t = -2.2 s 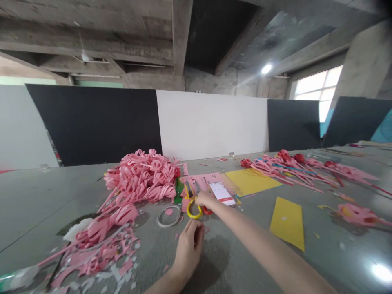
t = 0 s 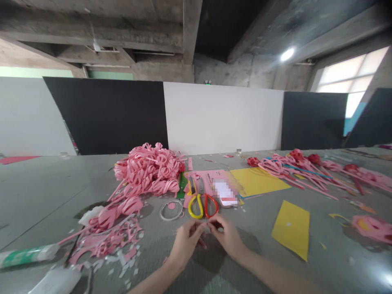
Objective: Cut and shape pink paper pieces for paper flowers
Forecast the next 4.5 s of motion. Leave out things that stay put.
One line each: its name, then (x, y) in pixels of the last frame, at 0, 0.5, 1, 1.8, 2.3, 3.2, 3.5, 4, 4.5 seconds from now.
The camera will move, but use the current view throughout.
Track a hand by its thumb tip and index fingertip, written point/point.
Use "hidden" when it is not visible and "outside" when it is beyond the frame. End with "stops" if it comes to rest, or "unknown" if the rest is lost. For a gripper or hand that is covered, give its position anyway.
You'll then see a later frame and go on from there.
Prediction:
left hand: (204, 224)/(205, 227) (204, 225)/(204, 229) (206, 226)/(207, 232) (206, 224)/(205, 233) (203, 222)/(202, 231) (203, 223)/(203, 232) (203, 223)/(202, 232) (206, 224)/(206, 234) (177, 216)/(177, 213)
right hand: (209, 224)/(208, 226) (207, 232)/(204, 234) (205, 231)/(208, 235) (207, 224)/(208, 227) (206, 227)/(207, 220) (206, 227)/(208, 220) (206, 227)/(208, 219) (207, 225)/(209, 218) (209, 221)/(216, 224)

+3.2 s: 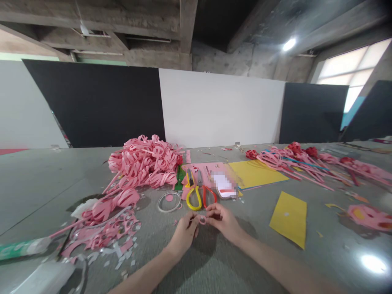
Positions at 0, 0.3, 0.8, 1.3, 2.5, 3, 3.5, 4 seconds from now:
small pink paper piece: (203, 219) (203, 218) (205, 218) (205, 214) (179, 206) (180, 206) (169, 198) (169, 199)
thin white tape roll: (169, 202) (169, 202) (169, 202) (170, 202) (163, 193) (165, 196) (170, 200) (170, 201)
left hand: (202, 214)/(202, 223) (201, 214)/(200, 223) (205, 216)/(204, 225) (175, 208)/(174, 205) (169, 200)/(169, 200) (170, 202)/(171, 202) (175, 207)/(175, 209) (175, 209)/(176, 210)
right hand: (205, 219)/(207, 211) (204, 219)/(207, 211) (206, 217)/(207, 210) (208, 213)/(215, 215) (180, 206)/(183, 204) (183, 205)/(182, 201) (169, 194)/(168, 193) (168, 198)/(170, 200)

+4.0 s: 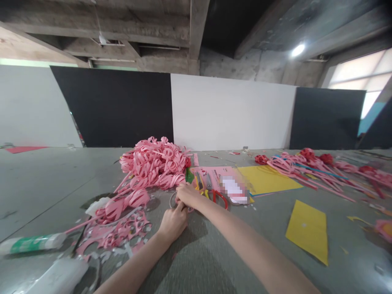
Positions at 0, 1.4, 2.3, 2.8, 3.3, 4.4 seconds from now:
small pink paper piece: (178, 201) (197, 192) (213, 225) stops
left hand: (185, 211)/(185, 213) (186, 211)/(186, 213) (217, 227)/(217, 226) (217, 224)/(216, 226) (217, 223)/(213, 223) (218, 224)/(217, 230)
right hand: (177, 200)/(179, 202) (202, 190)/(204, 194) (216, 225)/(215, 226) (216, 225)/(215, 223) (217, 226)/(216, 216) (216, 224)/(217, 220)

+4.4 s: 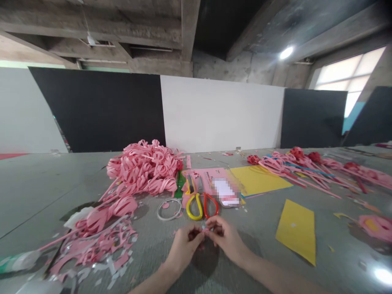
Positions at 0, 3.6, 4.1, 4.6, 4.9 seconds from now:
white folded tissue: (78, 217) hidden hidden (195, 225) (153, 198)

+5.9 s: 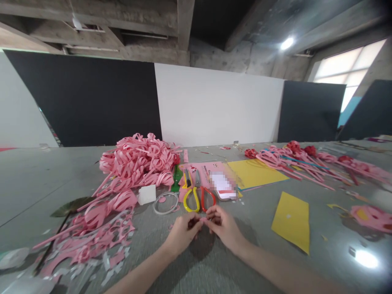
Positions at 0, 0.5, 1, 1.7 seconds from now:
yellow and red handled scissors: (198, 193) (198, 193) (195, 195) (210, 187)
small pink paper piece: (203, 219) (203, 219) (197, 219) (189, 208)
left hand: (204, 220)/(203, 227) (203, 218)/(200, 226) (197, 217)/(194, 221) (192, 204)/(187, 207)
right hand: (204, 220)/(207, 216) (203, 219)/(209, 216) (200, 201)/(205, 197) (211, 189)/(215, 192)

